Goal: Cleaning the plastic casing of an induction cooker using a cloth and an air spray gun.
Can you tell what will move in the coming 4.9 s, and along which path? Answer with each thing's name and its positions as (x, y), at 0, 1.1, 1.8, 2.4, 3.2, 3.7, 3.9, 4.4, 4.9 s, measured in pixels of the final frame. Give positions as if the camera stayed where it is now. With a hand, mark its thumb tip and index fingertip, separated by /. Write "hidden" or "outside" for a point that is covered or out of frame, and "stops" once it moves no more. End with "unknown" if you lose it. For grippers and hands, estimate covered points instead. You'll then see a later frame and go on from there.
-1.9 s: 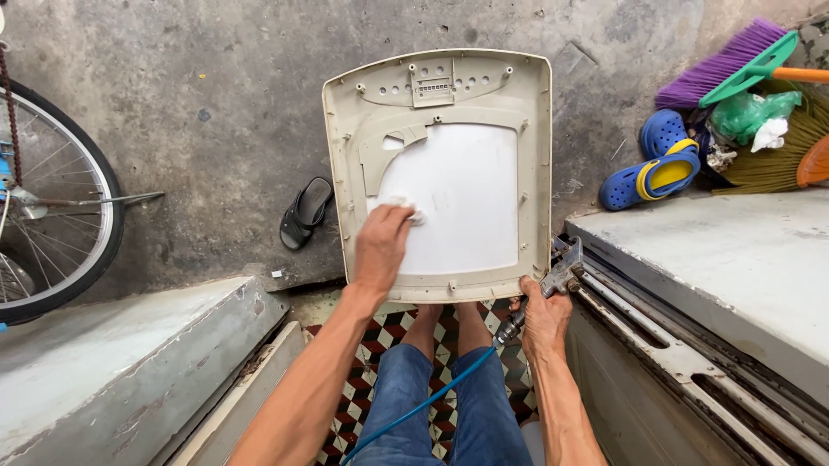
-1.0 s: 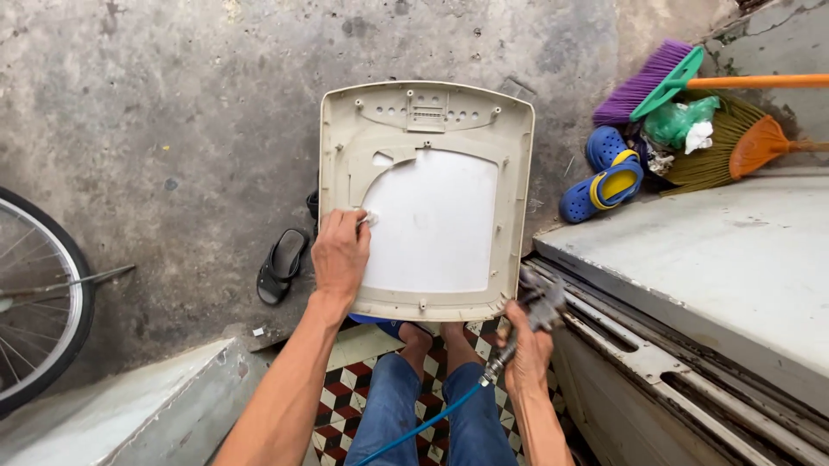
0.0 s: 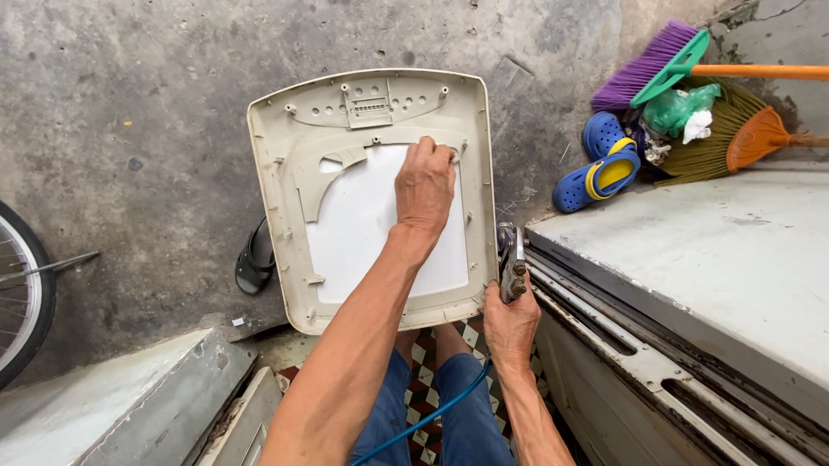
beige plastic cooker casing: (376, 201) (376, 200) (375, 207) (352, 237) (352, 237) (352, 237) (352, 235) (374, 222) (382, 220)
small white cloth: (449, 154) (440, 195) (488, 277) (291, 328) (323, 345) (309, 248) (335, 249) (470, 124) (479, 147)
metal air spray gun with blue hose: (514, 269) (558, 303) (552, 336) (400, 350) (453, 250) (506, 267) (486, 234) (568, 242) (538, 246)
left hand: (449, 166)/(449, 158) (448, 209)/(447, 204) (488, 289)/(493, 273) (293, 327)/(277, 312) (311, 334)/(306, 327) (301, 252)/(296, 238) (330, 251)/(325, 234) (457, 111)/(448, 110) (462, 101)/(448, 106)
right hand: (493, 282)/(499, 271) (535, 300)/(524, 293) (529, 345)/(514, 351) (390, 370)/(390, 389) (434, 259)/(422, 265) (479, 275)/(464, 285) (464, 248)/(455, 259) (541, 239)/(527, 236) (517, 253)/(503, 255)

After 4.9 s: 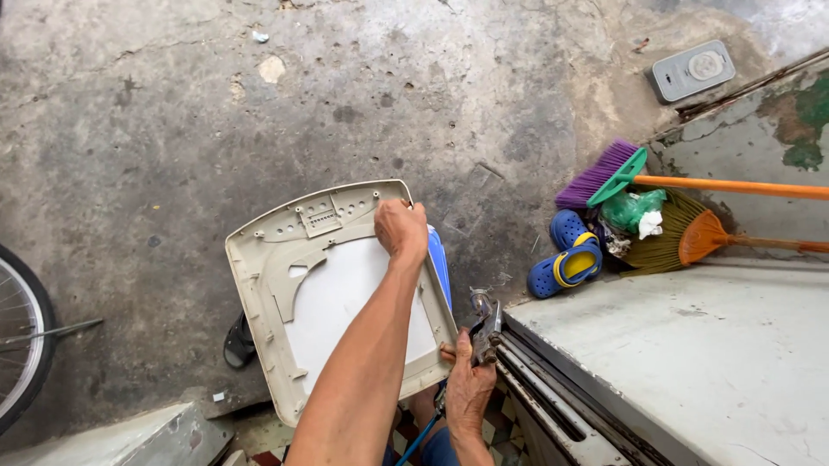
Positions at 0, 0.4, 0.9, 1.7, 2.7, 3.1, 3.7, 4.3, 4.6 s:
beige plastic cooker casing: (342, 300) (341, 295) (323, 308) (338, 293) (328, 290) stops
small white cloth: (431, 242) (437, 256) (266, 310) (285, 199) (269, 206) (270, 218) (260, 225) (209, 327) (260, 365)
metal air spray gun with blue hose: (484, 330) (482, 329) (369, 300) (349, 277) (353, 277) (353, 277) (351, 276) (343, 297) (293, 312)
left hand: (421, 204)/(410, 207) (424, 233)/(418, 238) (253, 297)/(257, 296) (285, 203)/(278, 202) (267, 211)/(265, 201) (255, 213)/(262, 201) (246, 224)/(245, 226) (196, 340)/(194, 315) (249, 374)/(258, 352)
right hand: (464, 335)/(456, 337) (458, 336)/(455, 328) (353, 310)/(341, 322) (335, 280)/(330, 278) (335, 281)/(337, 278) (335, 282)/(335, 278) (334, 281)/(334, 280) (327, 304)/(326, 299) (280, 335)/(289, 358)

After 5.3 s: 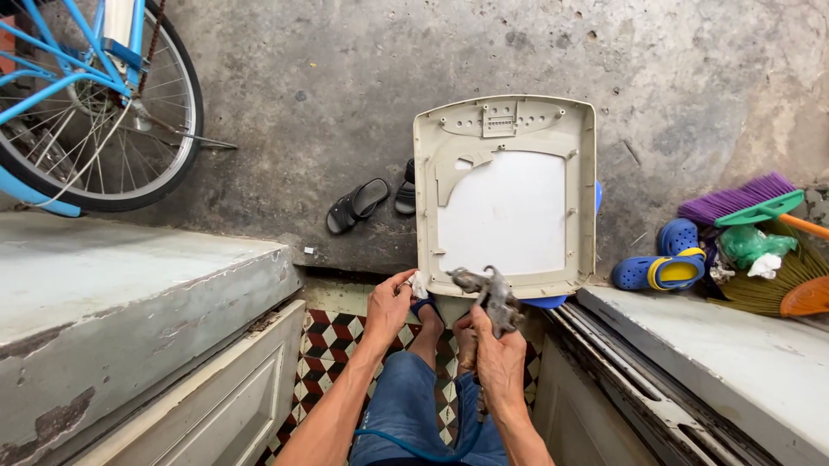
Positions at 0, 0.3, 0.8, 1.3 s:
small white cloth: (417, 283) (412, 252) (420, 278) (425, 260)
metal air spray gun with blue hose: (492, 300) (500, 305) (510, 310) (516, 312)
left hand: (406, 285)/(414, 270) (404, 256)/(407, 241) (416, 280)/(416, 270) (417, 262)/(416, 259)
right hand: (472, 313)/(459, 327) (486, 316)/(466, 329) (491, 317)/(471, 326) (496, 318)/(476, 328)

